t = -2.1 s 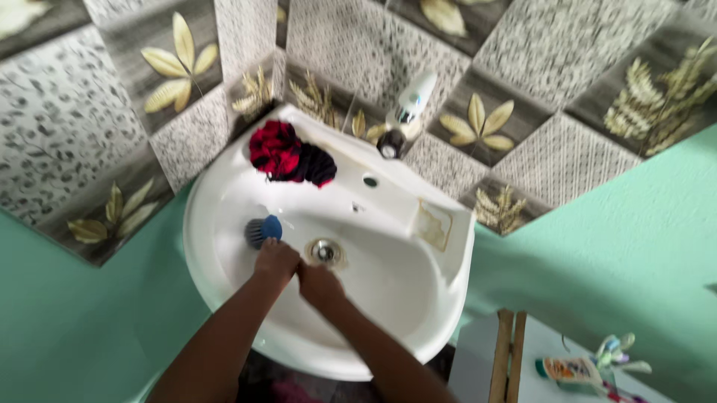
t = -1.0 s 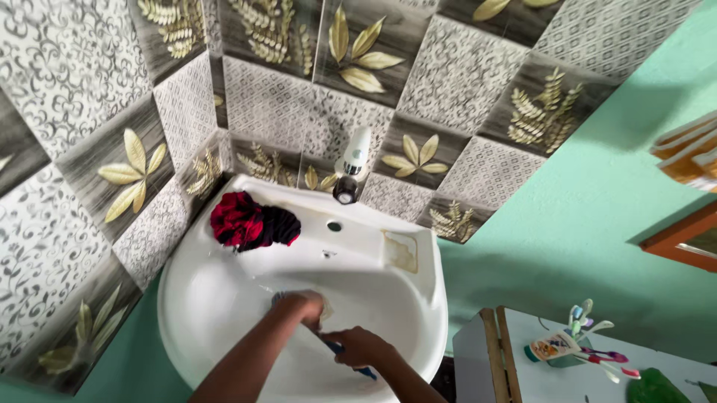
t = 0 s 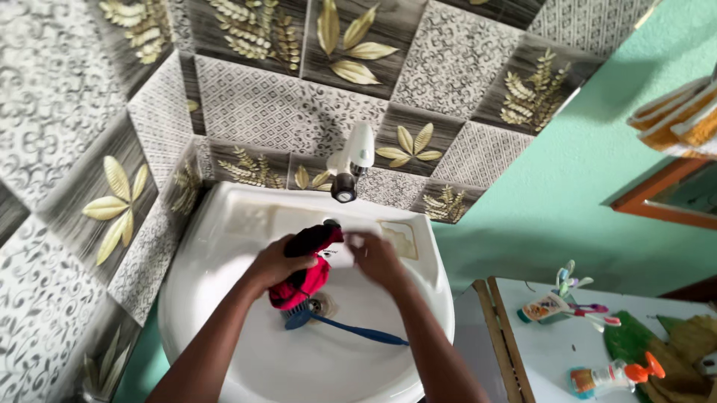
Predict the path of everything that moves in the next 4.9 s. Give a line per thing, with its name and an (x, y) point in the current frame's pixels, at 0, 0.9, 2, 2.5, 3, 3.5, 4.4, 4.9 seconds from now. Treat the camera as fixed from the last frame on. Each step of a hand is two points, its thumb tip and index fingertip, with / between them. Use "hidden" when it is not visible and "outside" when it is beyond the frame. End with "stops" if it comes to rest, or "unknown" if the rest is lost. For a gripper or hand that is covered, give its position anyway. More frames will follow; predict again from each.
red and black cloth: (305, 269) (343, 272) (343, 284) (345, 279) (357, 284) (368, 274) (355, 275) (356, 287)
left hand: (313, 262)/(305, 247) (326, 281)/(324, 258) (292, 275)/(296, 267) (293, 274)/(298, 267) (322, 279)/(321, 271) (351, 303)/(331, 273) (302, 283)/(301, 269) (312, 282)/(315, 269)
right hand: (349, 245)/(350, 239) (348, 256)/(338, 249) (348, 262)/(340, 265) (351, 259)/(340, 261) (331, 275)/(327, 256) (362, 246)/(358, 255) (367, 256)/(364, 254) (345, 308)/(337, 274)

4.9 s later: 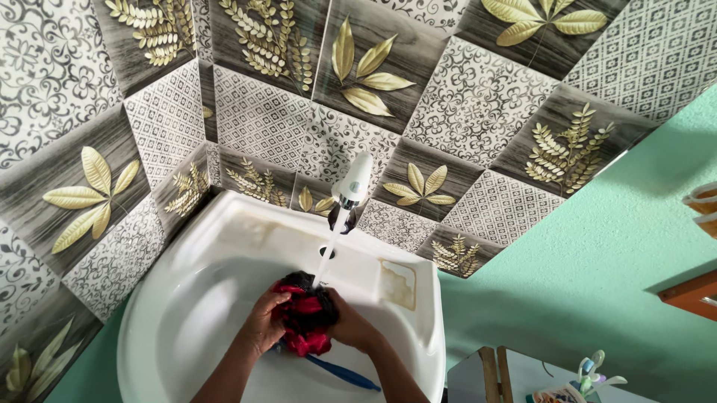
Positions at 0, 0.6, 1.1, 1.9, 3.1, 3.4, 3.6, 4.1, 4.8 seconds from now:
red and black cloth: (305, 313) (310, 309) (309, 308) (301, 316) (307, 303) (307, 290) (322, 305) (315, 325) (298, 336)
left hand: (287, 295)/(295, 281) (273, 286)/(274, 282) (322, 324)/(299, 280) (303, 300)/(294, 298) (317, 296)/(315, 293) (303, 286)/(312, 283) (305, 294)/(317, 290) (329, 312)/(301, 318) (294, 305)/(304, 310)
right hand: (317, 330)/(316, 290) (348, 293)/(340, 278) (318, 286)/(316, 276) (338, 268)/(321, 264) (334, 209)/(351, 212) (339, 312)/(334, 320) (352, 321)/(315, 328) (334, 311)/(311, 311) (308, 315)/(329, 285)

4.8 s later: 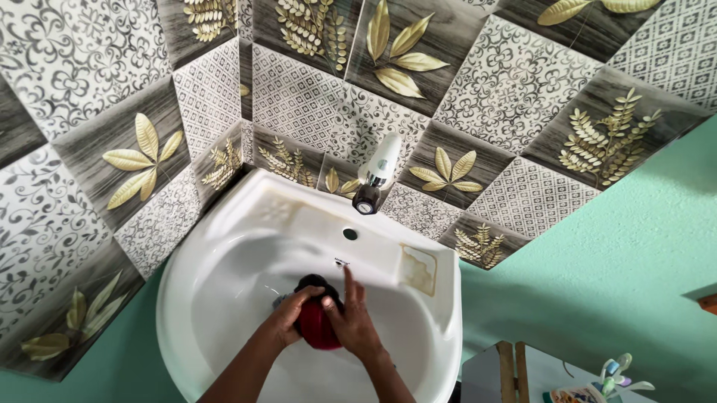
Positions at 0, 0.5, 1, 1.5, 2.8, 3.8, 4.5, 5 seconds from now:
red and black cloth: (319, 315) (328, 305) (319, 335) (355, 294) (335, 316) (355, 286) (384, 292) (359, 285)
left hand: (316, 285)/(325, 291) (312, 281)/(321, 281) (331, 305)/(337, 314) (307, 278)/(338, 309) (348, 254)/(352, 282) (380, 257)/(371, 262) (370, 249)/(370, 284) (328, 227)/(329, 265)
right hand: (330, 295)/(351, 268) (345, 288)/(343, 282) (321, 324)/(318, 315) (383, 276)/(379, 275) (347, 306)/(334, 300) (312, 316)/(308, 308) (416, 293)/(374, 267) (356, 291)/(377, 277)

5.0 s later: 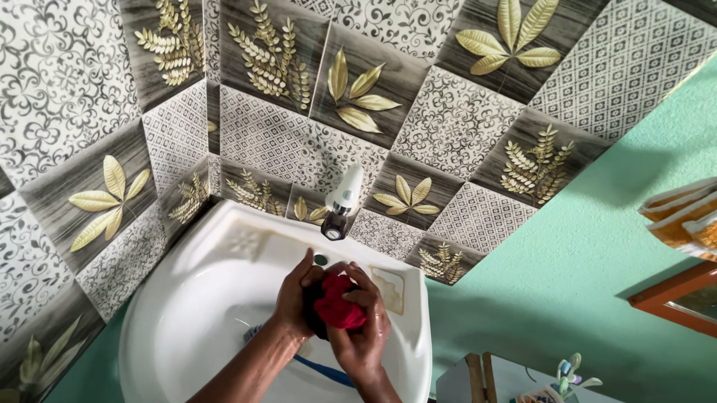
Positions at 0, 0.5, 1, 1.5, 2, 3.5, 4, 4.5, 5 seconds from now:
red and black cloth: (335, 302) (326, 312) (318, 320) (317, 313) (306, 316) (368, 327) (450, 315) (461, 337) (465, 345)
left hand: (303, 250)/(306, 285) (370, 271)/(350, 304) (370, 294)/(333, 314) (365, 292)/(330, 304) (354, 296)/(327, 301) (351, 338)/(371, 311) (440, 351)/(430, 315) (442, 306)/(433, 297) (431, 310)/(426, 303)
right hand: (332, 308)/(350, 293) (300, 374)/(296, 351) (270, 365)/(277, 350) (259, 331)/(257, 318) (247, 327)/(234, 314) (416, 313)/(393, 298) (463, 329)/(449, 308) (510, 329)/(490, 309) (517, 330)/(481, 313)

